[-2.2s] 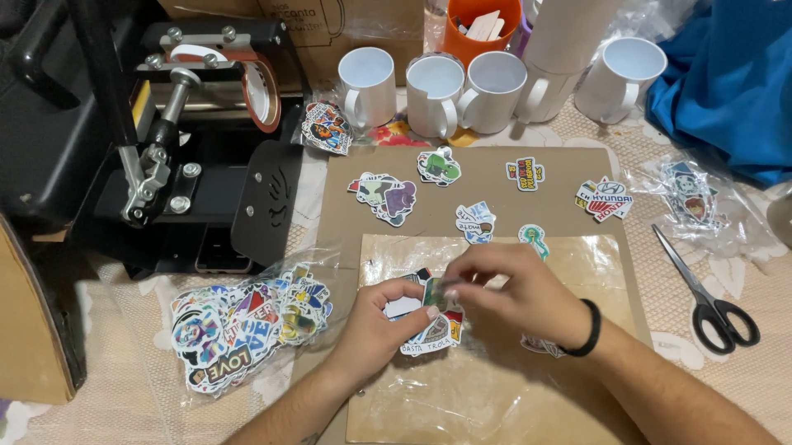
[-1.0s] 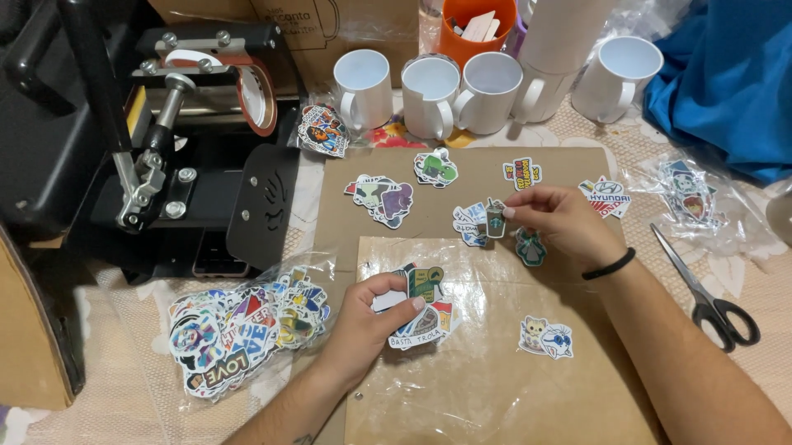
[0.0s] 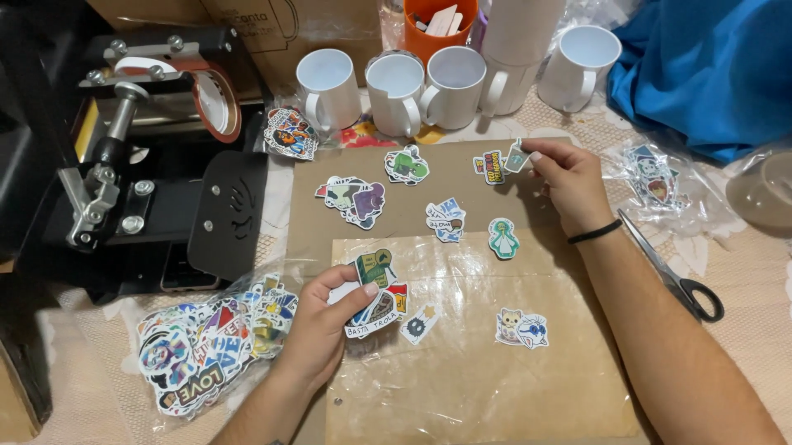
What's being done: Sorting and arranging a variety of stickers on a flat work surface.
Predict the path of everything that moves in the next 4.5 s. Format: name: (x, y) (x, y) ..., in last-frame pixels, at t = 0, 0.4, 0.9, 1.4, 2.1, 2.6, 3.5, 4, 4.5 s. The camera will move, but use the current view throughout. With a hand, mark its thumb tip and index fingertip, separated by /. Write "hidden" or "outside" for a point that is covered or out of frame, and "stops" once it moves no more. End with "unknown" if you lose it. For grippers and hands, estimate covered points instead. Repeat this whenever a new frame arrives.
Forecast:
stack of assorted stickers: (370, 300) (399, 315) (387, 306) (382, 305) (371, 291) (365, 289) (403, 309) (408, 326) (409, 317)
teal drink cup sticker: (516, 158) (443, 195) (352, 207) stops
green and yellow lettered sticker: (375, 267) (402, 286) (388, 278) (375, 244) (441, 356) (395, 345) (562, 273) (545, 272) (545, 272)
small white sticker with dark round motif: (420, 324) (420, 324) (420, 324) (420, 324) (420, 324) (395, 323) hidden hidden hidden
lattice pie sticker with caption: (372, 314) (401, 332) (391, 323) (383, 317) (376, 306) (370, 302) (409, 326) (415, 344) (418, 338)
left hand: (375, 288)/(370, 274) (400, 305)/(392, 293) (391, 298)/(382, 287) (387, 291)/(387, 283) (363, 286)/(374, 273) (351, 285)/(365, 269) (399, 308)/(384, 249) (408, 319)/(408, 268) (414, 335)/(409, 271)
right hand: (534, 156)/(522, 144) (467, 200)/(447, 184) (369, 193)/(361, 183) (389, 245)/(387, 244) (452, 352)/(436, 333) (413, 338)/(414, 339) (542, 282)/(553, 252) (403, 324)/(389, 309) (436, 277)/(422, 252)

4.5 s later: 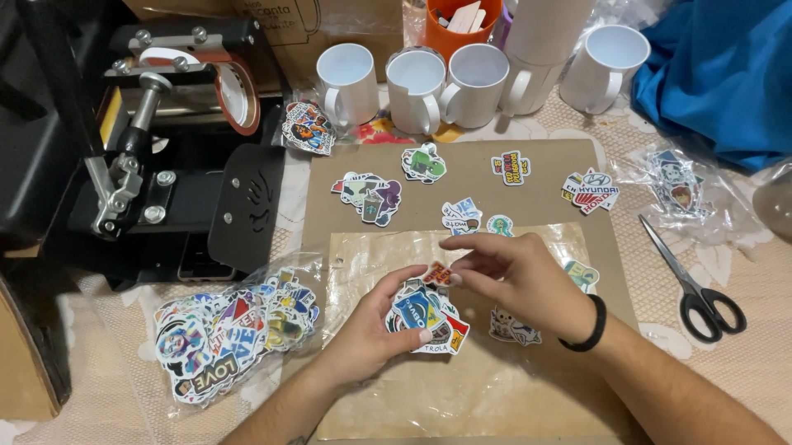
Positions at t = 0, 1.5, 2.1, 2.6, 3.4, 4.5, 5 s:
stack of assorted stickers: (426, 316) (406, 298) (415, 297) (426, 303) (429, 315) (414, 299) (418, 301)
orange-red lettered sticker: (438, 274) (510, 166) stops
blue rectangular logo sticker: (418, 311) (399, 288) (524, 240) (573, 292) hidden (598, 269) (598, 269)
blue rectangular logo sticker: hidden hidden (407, 294) (420, 298) (532, 263) (564, 289) (564, 289)
lattice pie sticker with caption: (434, 337) hidden (427, 314) (439, 319) (431, 325) (436, 312) (594, 290)
left hand: (431, 334)/(426, 270) (422, 325)/(410, 251) (422, 329)/(412, 254) (433, 336)/(424, 262) (434, 346)/(432, 271) (405, 290)/(416, 257) (393, 281)/(407, 255)
right hand: (456, 278)/(442, 251) (421, 304)/(408, 284) (537, 249)/(529, 239) (567, 311)/(548, 294) (554, 281)/(543, 271) (446, 316)/(441, 311) (582, 285)/(604, 256)

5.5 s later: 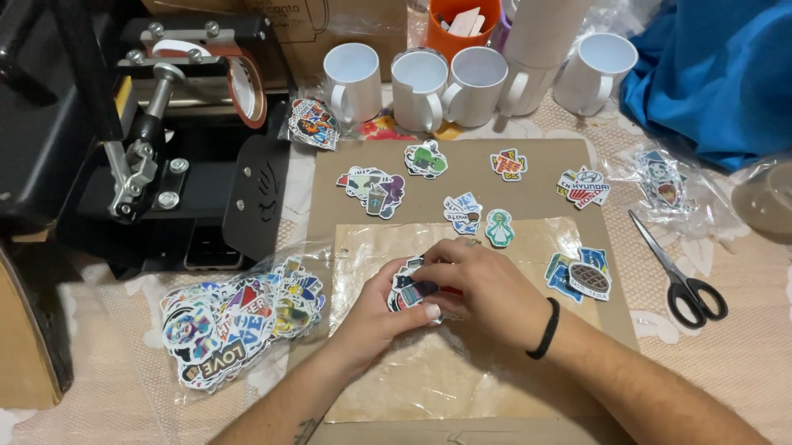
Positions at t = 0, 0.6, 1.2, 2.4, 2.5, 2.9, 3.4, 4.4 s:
purple and teal can sticker: (412, 293) (577, 255) (604, 278) (604, 278) (604, 278) (604, 278) hidden hidden
red and yellow Putita sticker: (446, 296) (443, 297) (445, 294) (439, 303) (440, 303) (442, 305) (586, 273) (605, 282)
black cat sticker: hidden (402, 281) (404, 288) hidden hidden hidden hidden (418, 296)
left hand: (434, 305)/(429, 265) (429, 306)/(422, 263) (430, 302)/(426, 265) (423, 290)/(423, 263) (423, 290)/(424, 263) (423, 289)/(424, 264) (417, 283)/(420, 263) (432, 317)/(424, 261)
right hand: (429, 298)/(415, 283) (584, 262)/(576, 252) (450, 320)/(445, 294) (455, 301)/(458, 299) (457, 301)/(458, 301) (462, 302)/(460, 303) (600, 275)/(598, 256) (467, 314)/(450, 288)

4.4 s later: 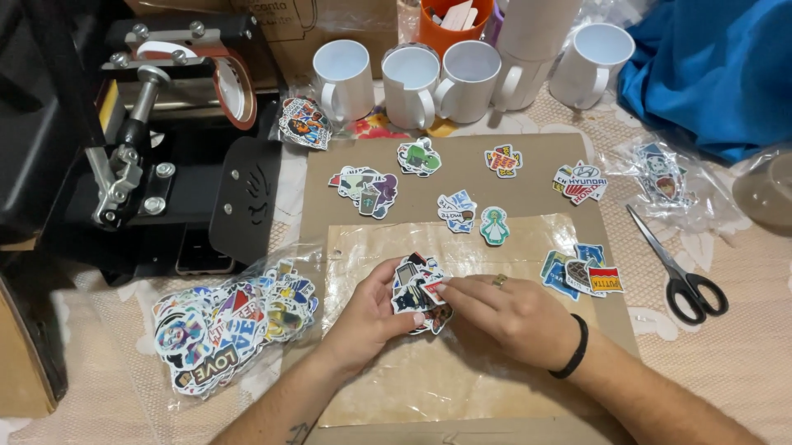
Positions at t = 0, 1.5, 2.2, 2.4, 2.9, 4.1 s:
red rectangular sticker: (436, 292) (633, 293) stops
black cat sticker: (413, 297) (501, 295) (508, 303) (511, 306) (516, 311) (516, 311)
brown cartoon character sticker: hidden (441, 312) (431, 304) (445, 299) (473, 286) hidden
left hand: (427, 318)/(419, 261) (434, 333)/(427, 272) (416, 293)/(422, 266) (425, 305)/(422, 271) (430, 314)/(420, 267) (439, 336)/(431, 274)
right hand: (462, 315)/(444, 289) (527, 309)/(511, 297) (431, 323)/(423, 283) (439, 311)/(435, 285) (484, 284)/(478, 275) (453, 310)/(452, 304)

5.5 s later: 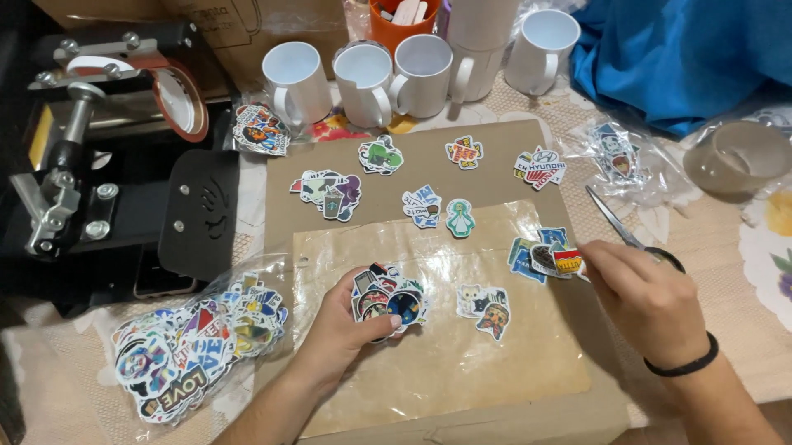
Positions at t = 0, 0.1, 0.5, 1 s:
yellow-green can sticker: (582, 274) (565, 258) (553, 263) (553, 263)
right hand: (591, 259)/(583, 247) (600, 275)/(576, 265) (439, 331)/(438, 309) (406, 310)/(414, 295)

